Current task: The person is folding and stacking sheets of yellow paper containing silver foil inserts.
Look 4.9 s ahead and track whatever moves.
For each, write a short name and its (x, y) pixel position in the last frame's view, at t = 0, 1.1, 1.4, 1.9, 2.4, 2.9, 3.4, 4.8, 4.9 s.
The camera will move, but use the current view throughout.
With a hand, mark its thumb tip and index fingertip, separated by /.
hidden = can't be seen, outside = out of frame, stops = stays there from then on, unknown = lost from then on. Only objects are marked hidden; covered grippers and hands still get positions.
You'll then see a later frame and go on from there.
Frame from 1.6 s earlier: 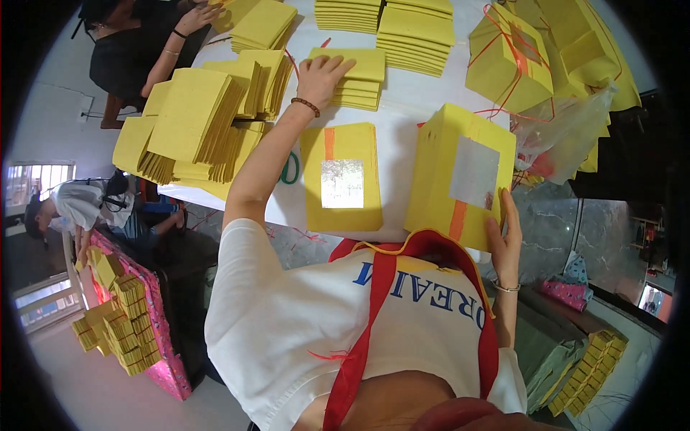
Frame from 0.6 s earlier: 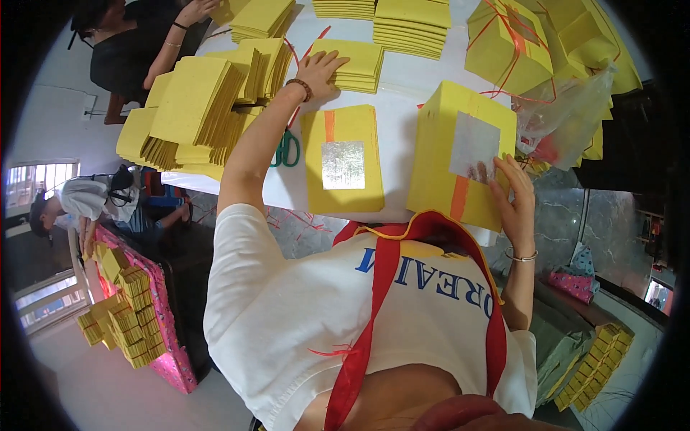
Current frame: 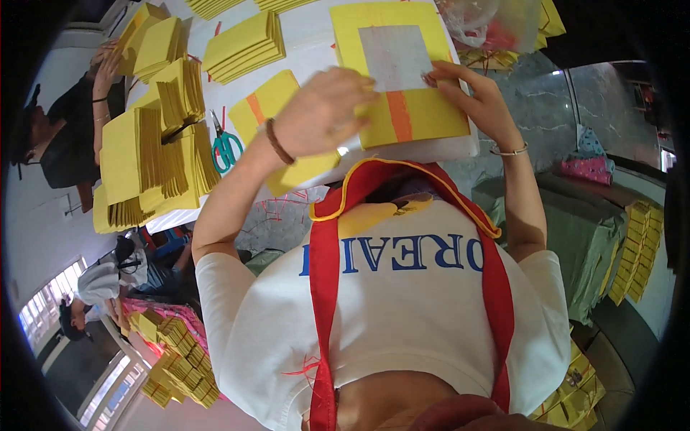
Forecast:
yellow paper with silver foil: (396, 62) (396, 66) (395, 61) (397, 59) (403, 93) (399, 74) (400, 78) (394, 71) (394, 74)
left hand: (360, 118)/(378, 94) (379, 118)/(372, 120) (375, 105)/(372, 112) (354, 98)/(371, 78) (365, 132)/(371, 113) (354, 104)/(331, 66) (356, 103)/(335, 64) (411, 127)/(415, 94) (419, 113)/(421, 89)
right hand: (443, 87)/(435, 65) (467, 69)/(439, 61) (455, 98)/(436, 71) (451, 91)/(441, 73) (451, 130)/(444, 115) (441, 99)/(440, 70) (444, 88)/(439, 75) (444, 122)/(443, 93) (483, 85)/(462, 78)

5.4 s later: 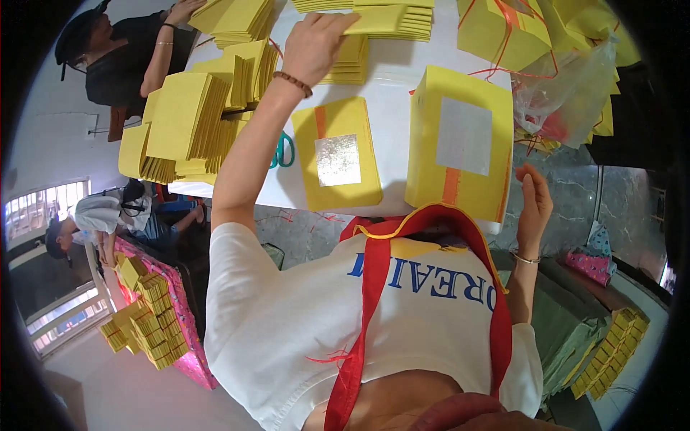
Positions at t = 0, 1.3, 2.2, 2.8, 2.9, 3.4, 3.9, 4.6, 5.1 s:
yellow paper with silver foil: (369, 20) (334, 48) (323, 41) stops
yellow paper with silver foil: (465, 140) (465, 140) (460, 137) (460, 135) (460, 136) (461, 133) (459, 169) (463, 144) (461, 146)
left hand: (342, 34)/(356, 17) (324, 76)/(335, 47) (436, 205)/(449, 190) (437, 184)/(433, 183) (438, 182)/(434, 183) (439, 181)/(442, 173) (414, 177)/(439, 172) (431, 150)/(419, 97) (431, 153)/(434, 119)
right hand: (528, 178)/(525, 164) (515, 182)/(518, 167) (495, 175)/(492, 170) (524, 170)/(492, 169) (525, 171)/(492, 169) (490, 180)/(493, 160) (494, 191)/(500, 175) (492, 170)/(499, 149) (490, 166)/(495, 150)

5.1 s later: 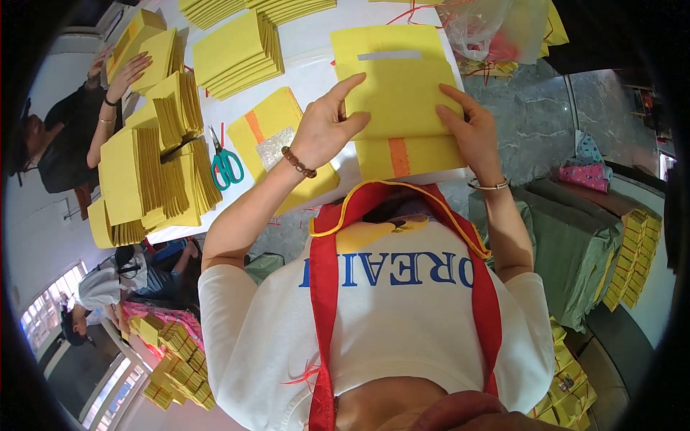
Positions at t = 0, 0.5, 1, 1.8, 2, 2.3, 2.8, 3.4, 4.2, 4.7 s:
yellow paper with silver foil: (401, 98) (404, 97) (399, 95) (397, 97) (401, 99) (400, 96) (240, 9) (239, 45) (237, 51) (241, 43)
left hand: (365, 118)/(359, 81) (367, 112)/(374, 75) (410, 173)/(427, 122) (416, 143)/(429, 110) (421, 139)/(429, 111) (425, 131)/(432, 107) (231, 36)/(230, 11) (241, 63)/(243, 47) (243, 77)/(238, 56) (245, 64)/(243, 46)
right hand: (439, 109)/(439, 90) (440, 106)/(441, 87) (440, 105)/(441, 87) (455, 133)/(444, 110) (489, 103)/(467, 83) (481, 93)/(460, 79) (474, 87)/(472, 70) (409, 73)/(395, 56) (335, 345)/(308, 336) (422, 145)/(406, 128)

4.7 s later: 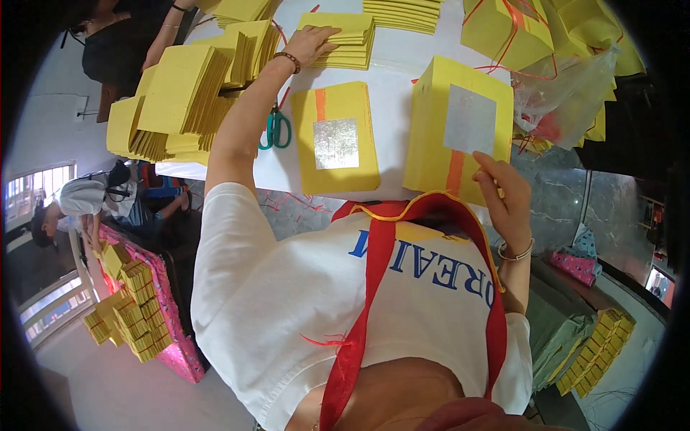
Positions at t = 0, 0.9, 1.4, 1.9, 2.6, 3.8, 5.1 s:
yellow paper with silver foil: (470, 124) (470, 124) (470, 124) (470, 124) (470, 124) (469, 129) (469, 139)
left hand: (333, 46)/(338, 29) (326, 50)/(336, 29) (317, 47)/(323, 24) (324, 61)/(339, 34) (373, 67)/(384, 43) (439, 168)/(434, 170) (407, 141)/(446, 138)
right hand: (479, 179)/(474, 159) (488, 174)/(488, 155) (484, 171)/(484, 154) (486, 171)/(484, 157) (492, 171)/(492, 157) (529, 165)/(494, 150) (498, 178)/(507, 163)

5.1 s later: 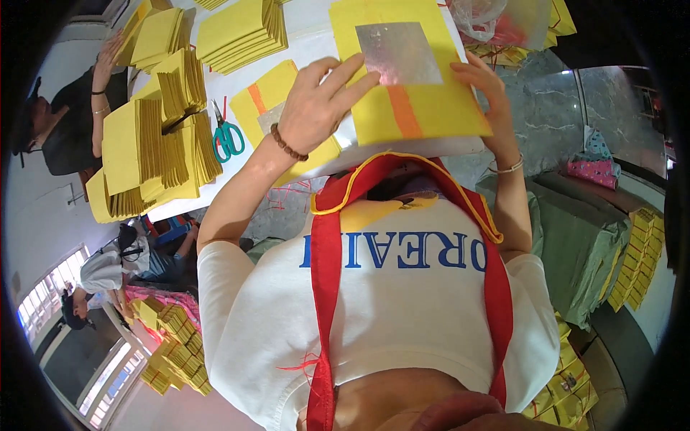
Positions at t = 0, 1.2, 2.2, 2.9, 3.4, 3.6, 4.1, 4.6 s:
yellow paper with silver foil: (401, 65) (398, 64) (400, 60) (391, 60) outside (233, 17) (245, 24) (240, 23)
left hand: (336, 96)/(373, 75) (359, 74)/(343, 53) (416, 140)/(431, 88) (415, 92)/(427, 64) (231, 22)/outside (221, 38)/(232, 16) (241, 59)/(249, 31) (236, 55)/(238, 20)
right hand: (457, 94)/(460, 75) (440, 74)/(445, 53) (445, 91)/(454, 61) (474, 88)/(456, 69) (496, 84)/(480, 67) (492, 82)/(476, 66) (485, 85)/(471, 73) (473, 86)/(467, 74)

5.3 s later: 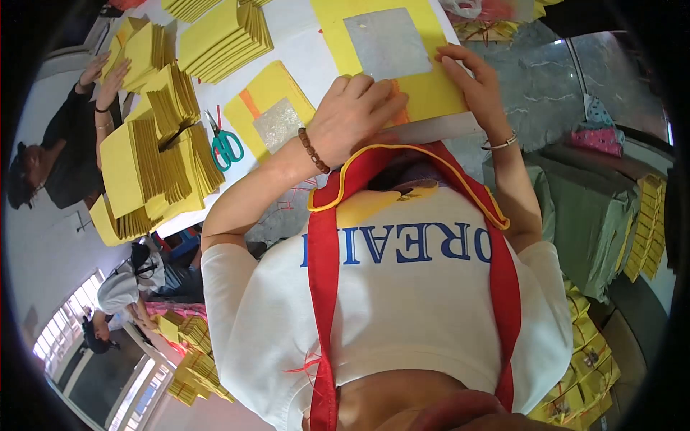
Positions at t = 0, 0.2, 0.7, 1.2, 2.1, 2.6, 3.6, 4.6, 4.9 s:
yellow paper with silver foil: (388, 50) (392, 51) (391, 49) (390, 48) (388, 48) (388, 49) (398, 82) (392, 63) (391, 63)
left hand: (391, 132)/(401, 103) (393, 123)/(403, 96) (391, 101)/(387, 95) (384, 93)/(382, 96) (383, 92)/(382, 99) (382, 88)/(380, 96) (366, 130)/(375, 103) (359, 78)/(322, 42) (355, 76)/(323, 46)
right hand: (446, 63)/(440, 52) (453, 59)/(439, 53) (474, 51)/(441, 51) (474, 50)/(439, 49) (483, 54)/(441, 50) (444, 79)/(438, 61) (450, 114)/(444, 100) (429, 68)/(431, 38) (428, 66)/(430, 40)

